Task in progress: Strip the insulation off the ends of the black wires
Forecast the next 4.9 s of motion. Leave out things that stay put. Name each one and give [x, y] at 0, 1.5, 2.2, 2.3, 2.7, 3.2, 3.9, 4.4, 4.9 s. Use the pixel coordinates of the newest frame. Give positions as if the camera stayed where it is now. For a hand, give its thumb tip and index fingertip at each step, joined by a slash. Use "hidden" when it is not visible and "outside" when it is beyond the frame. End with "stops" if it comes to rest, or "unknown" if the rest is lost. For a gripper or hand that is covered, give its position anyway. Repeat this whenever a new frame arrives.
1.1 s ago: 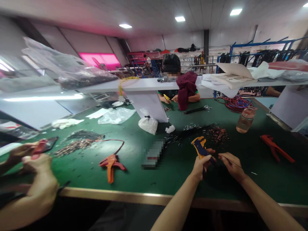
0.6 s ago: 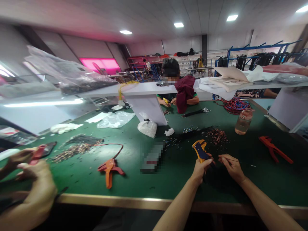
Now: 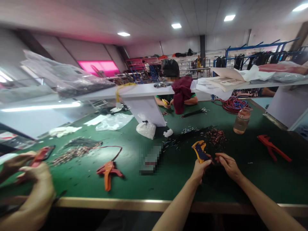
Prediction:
yellow and blue wire stripper: [201, 153] [193, 151] [194, 151] [194, 151] [200, 152] stops
short black wire: [227, 158] [227, 159] [225, 159] [226, 159] [231, 161] [226, 168] [227, 167] [231, 158] [225, 162]
left hand: [212, 161]/[209, 156] [206, 156]/[201, 153] [207, 157]/[203, 154] [207, 156]/[203, 153] [212, 160]/[208, 155] [213, 160]/[210, 159] [212, 159]/[208, 165] [211, 162]/[210, 158] [212, 162]/[212, 156]
right hand: [219, 157]/[214, 155] [221, 157]/[215, 160] [220, 157]/[215, 157] [222, 156]/[217, 157] [223, 157]/[218, 156] [218, 163]/[212, 162] [219, 162]/[213, 162] [224, 155]/[219, 155] [219, 159]/[215, 158]

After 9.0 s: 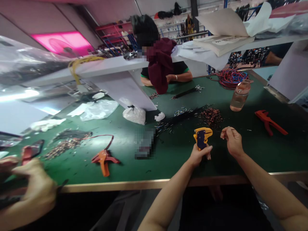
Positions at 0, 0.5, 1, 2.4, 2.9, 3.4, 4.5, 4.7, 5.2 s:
yellow and blue wire stripper: [202, 139] [197, 136] [190, 133] [192, 130] [195, 132] [196, 133] [194, 134] stops
short black wire: [232, 130] [234, 128] [229, 129] [227, 128] [226, 134] [221, 143] [221, 142] [221, 142] [225, 141]
left hand: [212, 147]/[208, 153] [207, 148]/[208, 144] [203, 142]/[201, 136] [204, 141]/[202, 133] [206, 144]/[205, 135] [206, 145]/[205, 136] [206, 141]/[203, 141] stops
right hand: [228, 126]/[223, 131] [230, 126]/[224, 130] [224, 127]/[219, 129] [221, 129]/[219, 130] [216, 133]/[212, 133] [211, 142]/[206, 143] [211, 142]/[206, 142] [211, 142]/[206, 142] [214, 141]/[209, 141]

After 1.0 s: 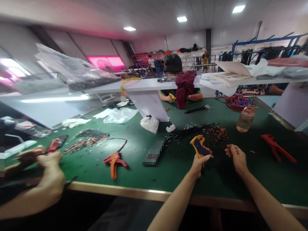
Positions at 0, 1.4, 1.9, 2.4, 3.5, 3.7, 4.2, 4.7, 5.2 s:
yellow and blue wire stripper: [199, 146] [201, 144] [203, 146] [204, 147] [203, 148] [202, 148] [201, 146] [208, 151] [209, 153]
short black wire: [236, 148] [233, 146] [233, 151] [228, 159] [229, 158] [228, 158] [232, 157] [240, 145] [237, 145]
left hand: [210, 156]/[209, 151] [212, 156]/[210, 149] [213, 159]/[212, 151] [214, 160]/[213, 152] [213, 156]/[210, 156] [213, 156]/[210, 156] [212, 154]/[208, 157] [216, 168]/[218, 161] [217, 170]/[218, 163]
right hand: [231, 145]/[226, 147] [228, 146]/[226, 147] [224, 149]/[220, 149] [219, 157]/[214, 157] [218, 157]/[214, 157] [218, 157]/[214, 157] [222, 155]/[217, 156] [236, 143]/[230, 147] [234, 143]/[229, 147]

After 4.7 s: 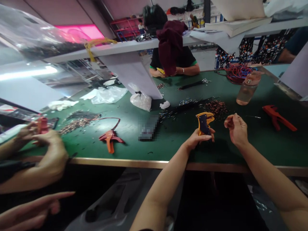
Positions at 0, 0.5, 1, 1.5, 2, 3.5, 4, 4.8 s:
yellow and blue wire stripper: [204, 123] [205, 125] [205, 126] [206, 124] [195, 119] [201, 122] [200, 121] [207, 126]
short black wire: [239, 116] [236, 116] [235, 116] [236, 117] [238, 117] [223, 137] [239, 119] [234, 118]
left hand: [212, 138]/[214, 132] [213, 140]/[214, 135] [215, 139]/[212, 140] [216, 133]/[210, 139] [208, 130]/[207, 126] [211, 129]/[207, 135] [209, 134]/[211, 130] [214, 142]/[215, 139]
right hand: [235, 113]/[228, 118] [232, 113]/[226, 119] [231, 114]/[226, 120] [232, 113]/[227, 119] [233, 113]/[226, 119] [211, 133]/[207, 134] [233, 117]/[224, 123] [230, 114]/[225, 121]

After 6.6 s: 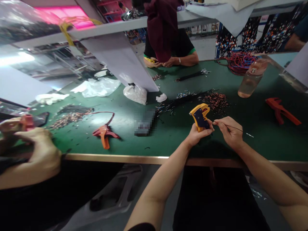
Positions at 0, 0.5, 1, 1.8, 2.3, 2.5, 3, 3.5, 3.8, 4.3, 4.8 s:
yellow and blue wire stripper: [200, 117] [200, 117] [201, 118] [206, 120] [206, 121] [207, 121] [207, 124] [208, 124] [206, 119] [194, 113] [197, 115]
short black wire: [231, 127] [225, 132] [225, 131] [238, 112] [234, 112] [234, 112] [234, 112] [238, 113] [236, 113] [234, 118] [224, 120]
left hand: [213, 131]/[211, 124] [213, 129]/[210, 126] [212, 125]/[206, 132] [215, 137]/[214, 135] [215, 138]/[215, 136] [216, 138]/[215, 137] [218, 138]/[212, 141] [218, 138]/[212, 142] [215, 133]/[207, 135] [204, 125]/[206, 121] [206, 126]/[210, 119]
right hand: [218, 123]/[212, 124] [212, 128]/[207, 128] [211, 128]/[207, 128] [233, 109]/[226, 115] [229, 108]/[223, 116] [229, 108]/[223, 116] [229, 109]/[223, 117] [234, 109]/[226, 116] [232, 111]/[224, 116] [225, 114]/[219, 118] [216, 120]/[213, 119]

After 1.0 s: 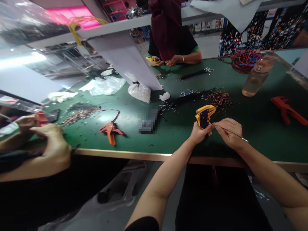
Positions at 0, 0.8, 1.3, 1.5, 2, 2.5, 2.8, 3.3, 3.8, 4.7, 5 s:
yellow and blue wire stripper: [205, 117] [209, 119] [210, 120] [210, 120] [210, 123] [211, 123] [209, 118] [197, 112] [200, 113] stops
short black wire: [228, 130] [242, 111] [239, 111] [238, 111] [238, 111] [242, 112] [240, 112] [238, 117] [228, 119] [227, 128] [227, 128]
left hand: [215, 124]/[209, 131] [218, 136]/[217, 134] [218, 137]/[218, 135] [219, 137]/[218, 136] [221, 137]/[215, 140] [222, 137]/[215, 141] [218, 131]/[210, 134] [207, 124]/[209, 119] [209, 125]/[213, 118] [214, 126]/[213, 122] [214, 124]/[212, 124]
right hand: [215, 127]/[210, 127] [238, 108]/[229, 114] [233, 107]/[227, 115] [233, 107]/[227, 115] [233, 108]/[227, 115] [238, 108]/[230, 115] [236, 109]/[228, 115] [229, 113]/[222, 116] [219, 119]/[216, 118] [216, 124]/[213, 124] [216, 123]/[213, 124]

